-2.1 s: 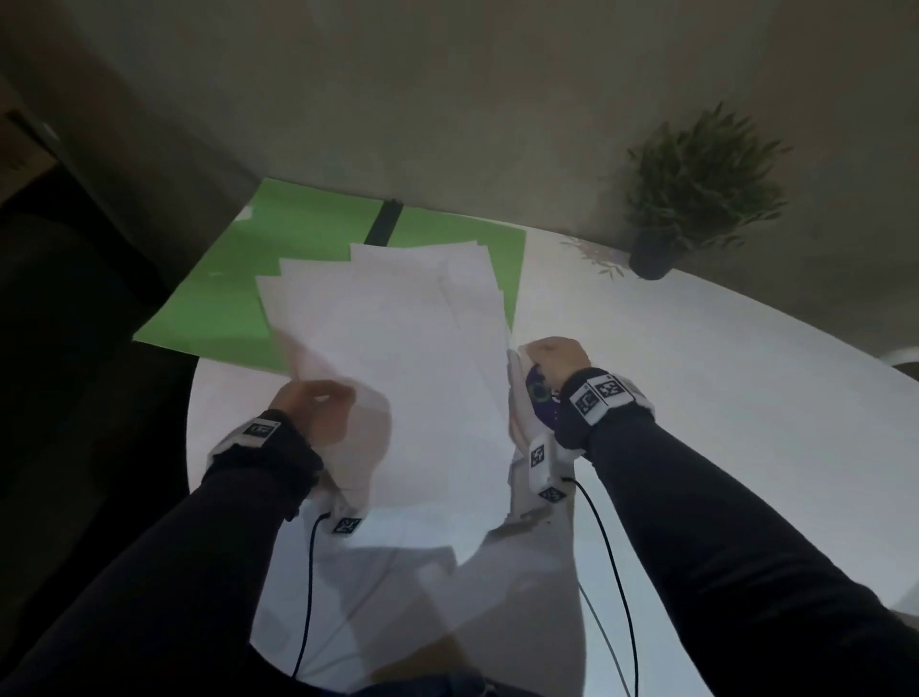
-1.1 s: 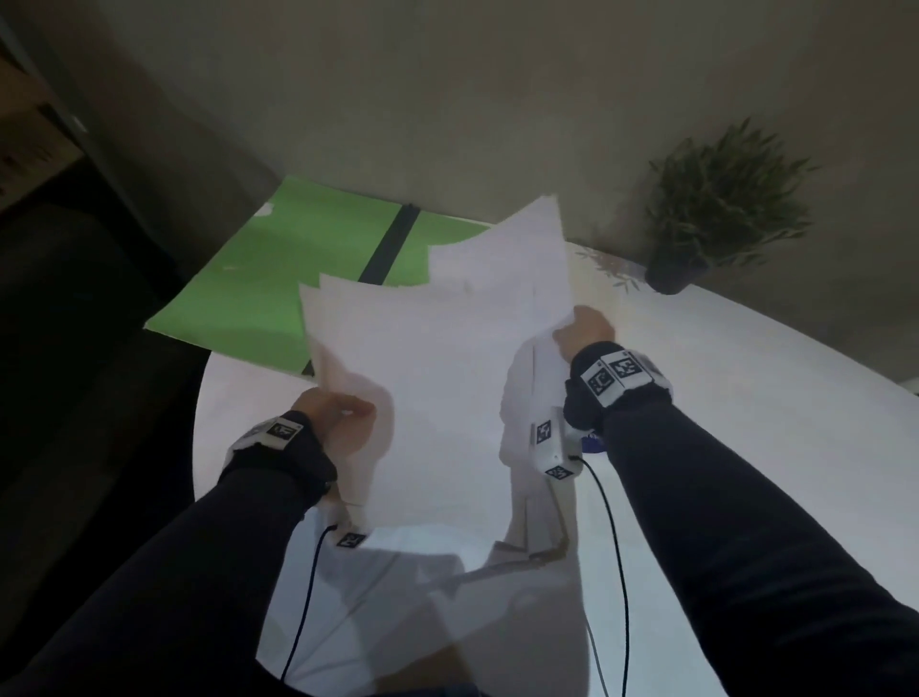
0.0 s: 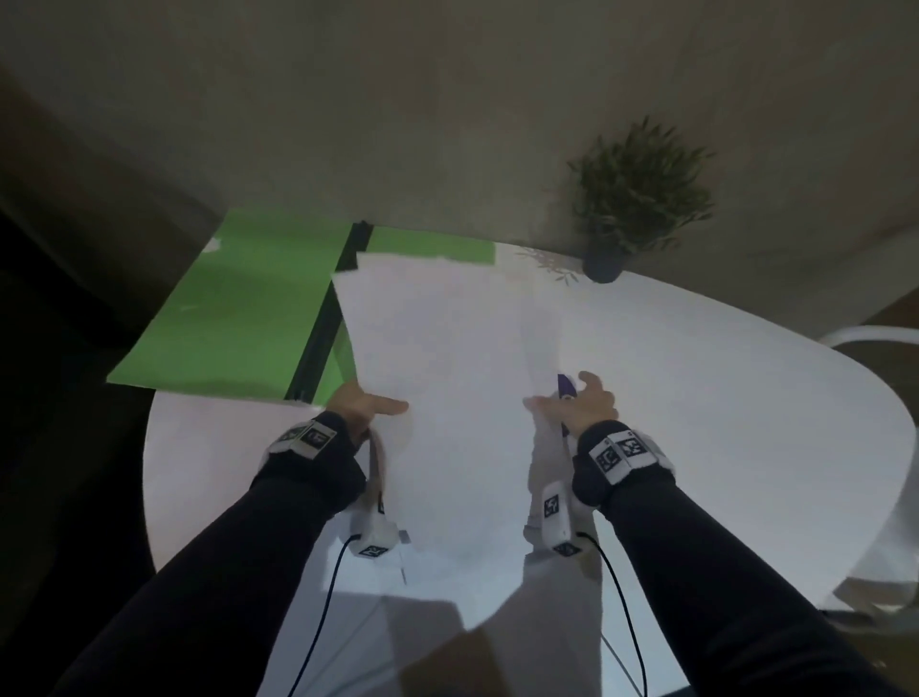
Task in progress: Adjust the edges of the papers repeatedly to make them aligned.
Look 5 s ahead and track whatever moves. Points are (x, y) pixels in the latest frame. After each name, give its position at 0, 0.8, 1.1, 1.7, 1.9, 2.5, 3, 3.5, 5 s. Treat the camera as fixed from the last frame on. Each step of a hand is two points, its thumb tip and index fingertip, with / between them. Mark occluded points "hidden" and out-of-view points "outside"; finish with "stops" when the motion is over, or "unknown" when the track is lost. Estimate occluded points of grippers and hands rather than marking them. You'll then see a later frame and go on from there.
stack of white papers: (457, 402) (517, 221) (528, 250) (502, 275) (483, 277) (494, 289) (499, 311) (513, 301) (515, 288)
left hand: (405, 416)/(406, 387) (448, 292)/(423, 260) (471, 287)/(415, 232) (461, 311)/(428, 272) (462, 318)/(424, 271) (454, 330)/(437, 302) (456, 328)/(433, 299) (463, 316)/(434, 288) (461, 253)/(403, 208)
right hand: (527, 402)/(573, 376) (581, 283)/(606, 269) (614, 229)/(682, 197) (697, 111)/(705, 127) (631, 102)/(702, 90) (646, 128)/(679, 123) (390, 219)/(395, 148) (715, 197)/(629, 196) (597, 230)/(618, 219)

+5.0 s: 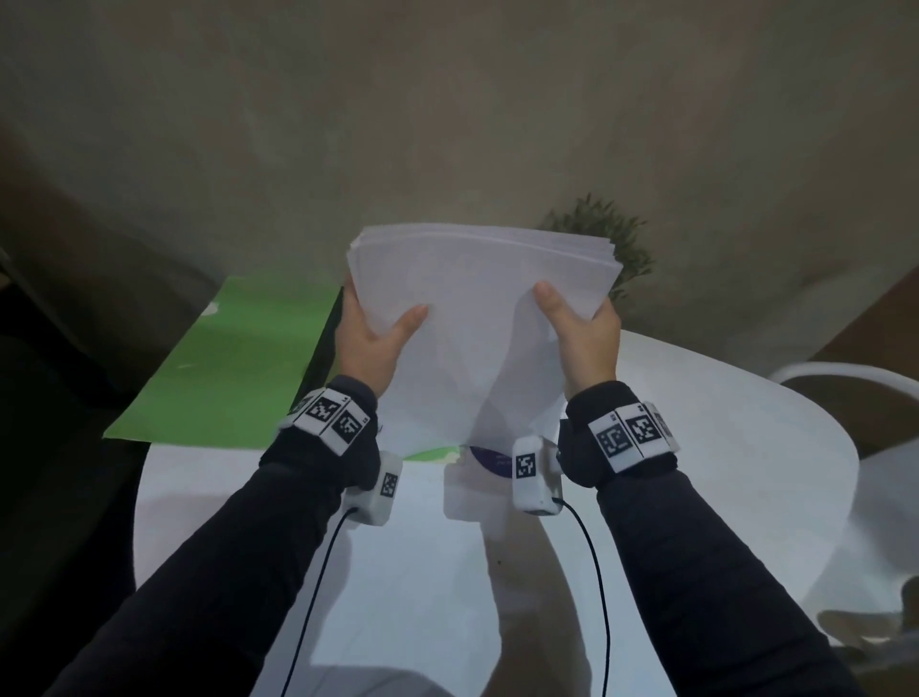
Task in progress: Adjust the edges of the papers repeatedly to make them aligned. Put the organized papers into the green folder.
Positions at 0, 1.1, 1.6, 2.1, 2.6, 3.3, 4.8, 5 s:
left hand: (430, 305)/(382, 271) (435, 380)/(398, 359) (424, 379)/(397, 363) (431, 375)/(402, 355) (374, 196)/(395, 243) (433, 361)/(408, 324) (427, 375)/(410, 362) (432, 376)/(415, 359)
right hand: (539, 284)/(557, 276) (507, 390)/(523, 383) (564, 290)/(568, 295) (588, 220)/(596, 232) (590, 229)/(601, 226) (581, 240)/(598, 227) (505, 397)/(521, 387) (507, 390)/(526, 374)

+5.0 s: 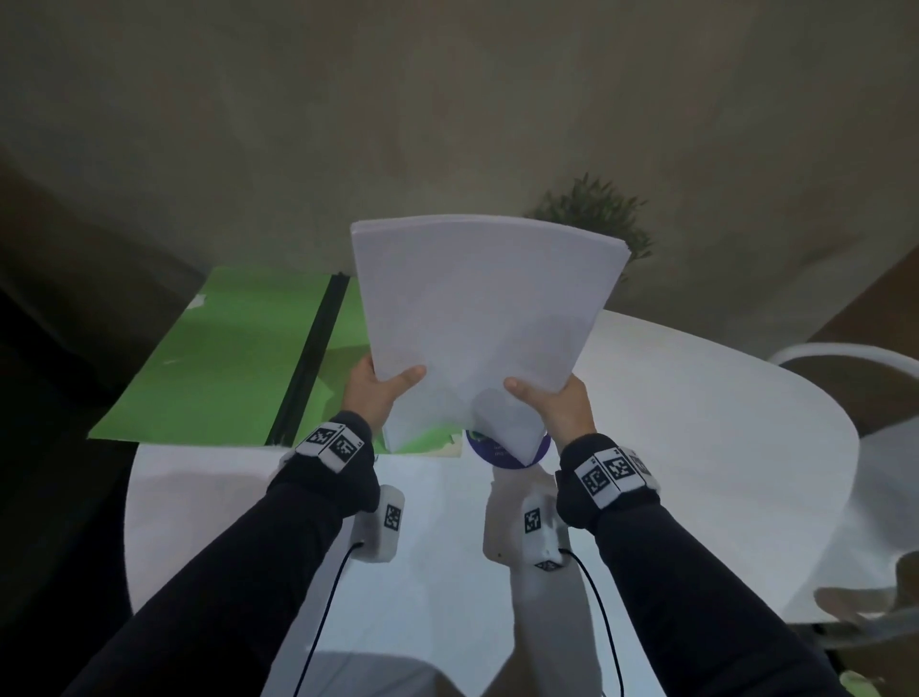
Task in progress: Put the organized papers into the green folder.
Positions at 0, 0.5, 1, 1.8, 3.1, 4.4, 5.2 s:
stack of white papers: (478, 328) (474, 318) (471, 320) (472, 315) (479, 332) (455, 388) hidden
green folder with black spine: (280, 359) (280, 359) (280, 359) (280, 359) (299, 367) (361, 343) (453, 381)
left hand: (427, 368)/(409, 351) (429, 346)/(403, 313) (427, 340)/(409, 314) (416, 343)/(408, 324) (362, 458)/(363, 428) (350, 399)/(344, 386) (429, 423)/(426, 406)
right hand: (505, 381)/(524, 363) (560, 239)/(573, 247) (603, 205)/(591, 221) (527, 363)/(530, 349) (533, 359)/(532, 345) (503, 394)/(514, 403) (545, 368)/(522, 399)

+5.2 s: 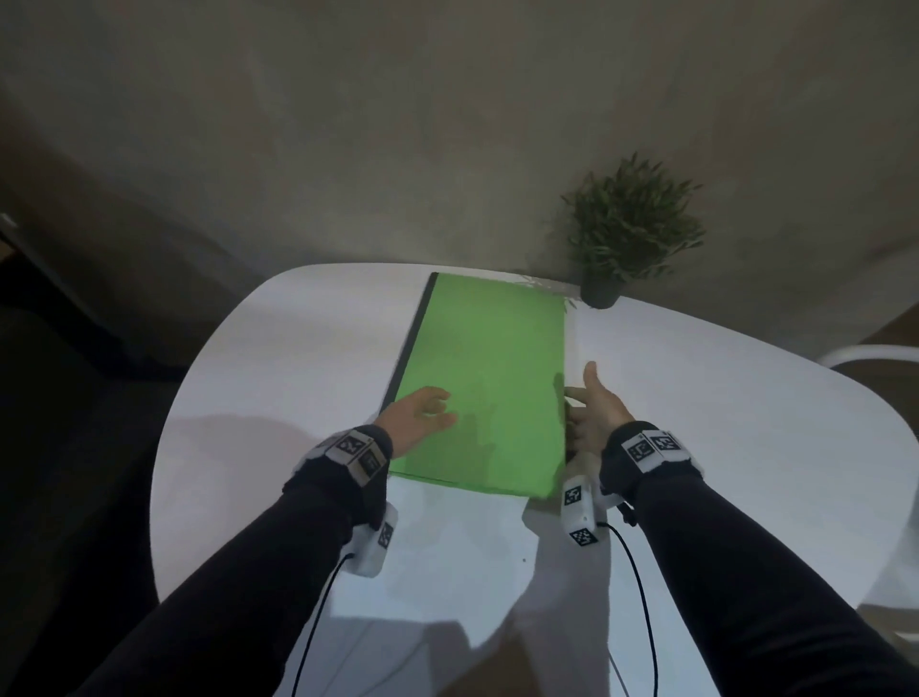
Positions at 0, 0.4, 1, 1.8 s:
green folder with black spine: (485, 382) (482, 383) (398, 349) (401, 349)
left hand: (455, 419)/(452, 400) (408, 416)/(387, 411) (328, 397)/(331, 387) (404, 395)/(400, 361)
right hand: (579, 365)/(553, 396) (546, 421)/(550, 431) (465, 393)/(458, 382) (485, 378)/(483, 366)

